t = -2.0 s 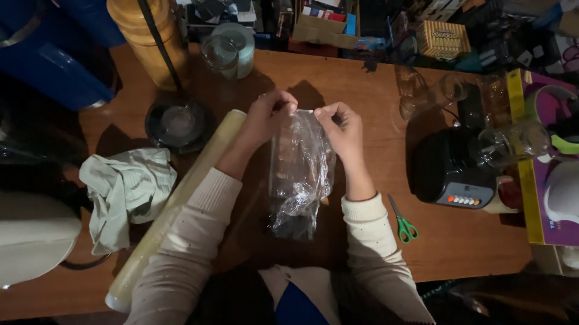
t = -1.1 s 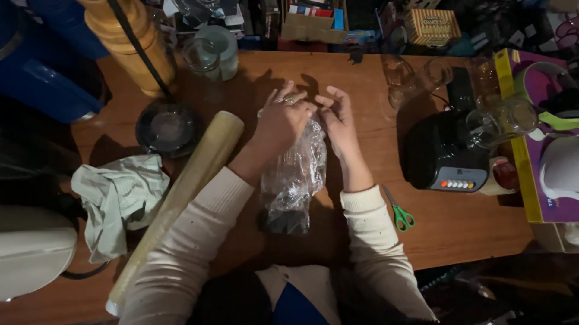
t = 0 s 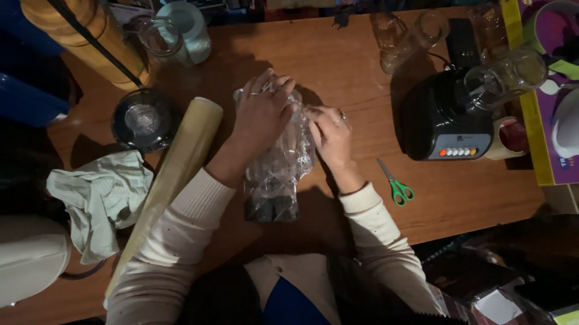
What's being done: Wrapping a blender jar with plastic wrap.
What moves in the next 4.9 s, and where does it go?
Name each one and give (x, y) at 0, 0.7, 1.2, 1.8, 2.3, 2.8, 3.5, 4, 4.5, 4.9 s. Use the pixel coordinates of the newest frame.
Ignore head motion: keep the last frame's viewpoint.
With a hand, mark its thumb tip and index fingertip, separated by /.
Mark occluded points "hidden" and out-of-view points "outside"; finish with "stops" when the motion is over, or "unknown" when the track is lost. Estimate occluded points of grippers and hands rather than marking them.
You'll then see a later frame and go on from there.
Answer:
left hand: (296, 109)/(294, 82) (291, 112)/(289, 77) (294, 110)/(289, 78) (297, 115)/(291, 81) (304, 147)/(287, 85) (310, 188)/(302, 131) (271, 120)/(251, 91) (269, 123)/(246, 88) (282, 166)/(237, 108) (272, 175)/(238, 124)
right hand: (309, 117)/(303, 114) (297, 132)/(298, 128) (308, 115)/(308, 118) (311, 147)/(315, 136) (307, 107)/(303, 121) (318, 115)/(321, 118) (275, 85)/(287, 54) (301, 98)/(310, 72) (286, 134)/(303, 94) (284, 154)/(306, 109)

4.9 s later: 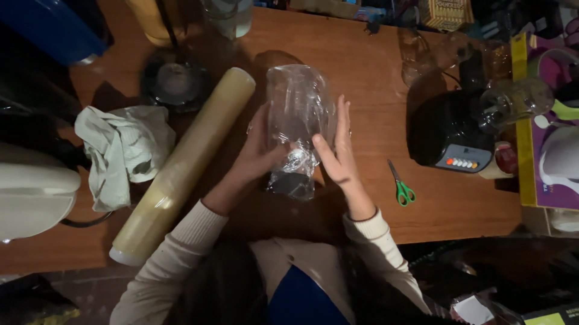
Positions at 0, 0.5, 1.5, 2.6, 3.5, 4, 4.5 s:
clear blender jar covered in plastic wrap: (297, 132) (298, 133) (299, 129) (319, 122) (325, 116) (323, 128) (329, 128)
left hand: (303, 151)/(276, 100) (297, 152)/(277, 107) (322, 199)/(280, 136) (336, 136)/(311, 99) (294, 160)/(268, 105) (282, 134)/(281, 94) (309, 115)/(306, 106)
right hand: (313, 136)/(339, 97) (297, 145)/(335, 101) (294, 96)/(313, 55) (319, 165)/(350, 118) (324, 109)/(336, 78) (321, 129)/(330, 104) (325, 124)/(332, 102)

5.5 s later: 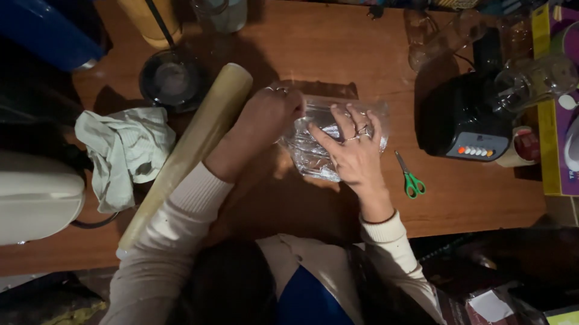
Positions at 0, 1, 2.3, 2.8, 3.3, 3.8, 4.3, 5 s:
left hand: (302, 115)/(295, 107) (298, 116)/(302, 106) (295, 117)/(294, 98) (301, 117)/(298, 97) (302, 121)/(299, 96) (297, 138)/(302, 98) (292, 145)/(301, 95) (306, 146)/(305, 83)
right hand: (322, 139)/(309, 123) (300, 152)/(300, 121) (292, 147)/(287, 141) (298, 148)/(294, 147) (301, 148)/(295, 147) (308, 155)/(307, 152) (315, 151)/(317, 147) (306, 155)/(294, 137)

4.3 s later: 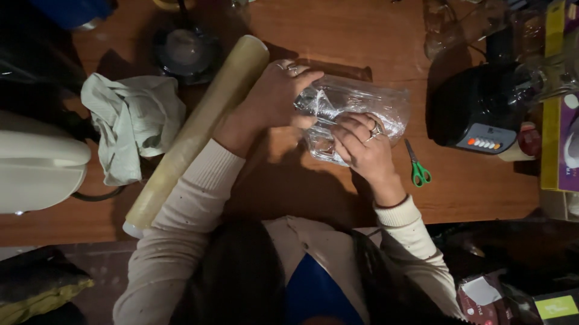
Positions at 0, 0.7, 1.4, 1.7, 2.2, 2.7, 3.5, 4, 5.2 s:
clear blender jar covered in plastic wrap: (345, 110) (347, 113) (347, 117) (351, 118) (350, 113) (354, 94) (355, 74) (361, 80) (361, 80)
yellowish roll of plastic wrap: (195, 134) (195, 134) (195, 134) (195, 134) (195, 134) (195, 134) (195, 134) (198, 140) (285, 162)
left hand: (308, 126)/(321, 75) (322, 128)/(328, 62) (326, 128)/(329, 103) (327, 135)/(331, 95) (304, 142)/(273, 86) (302, 92)/(283, 62) (283, 94)/(277, 73) (226, 142)/(193, 101) (290, 178)/(298, 145)
right hand: (333, 133)/(336, 129) (322, 137)/(312, 117) (334, 138)/(324, 123) (335, 139)/(327, 123) (382, 140)/(437, 119) (402, 118)/(412, 99) (396, 107)/(415, 90) (317, 144)/(352, 115) (381, 172)/(392, 152)

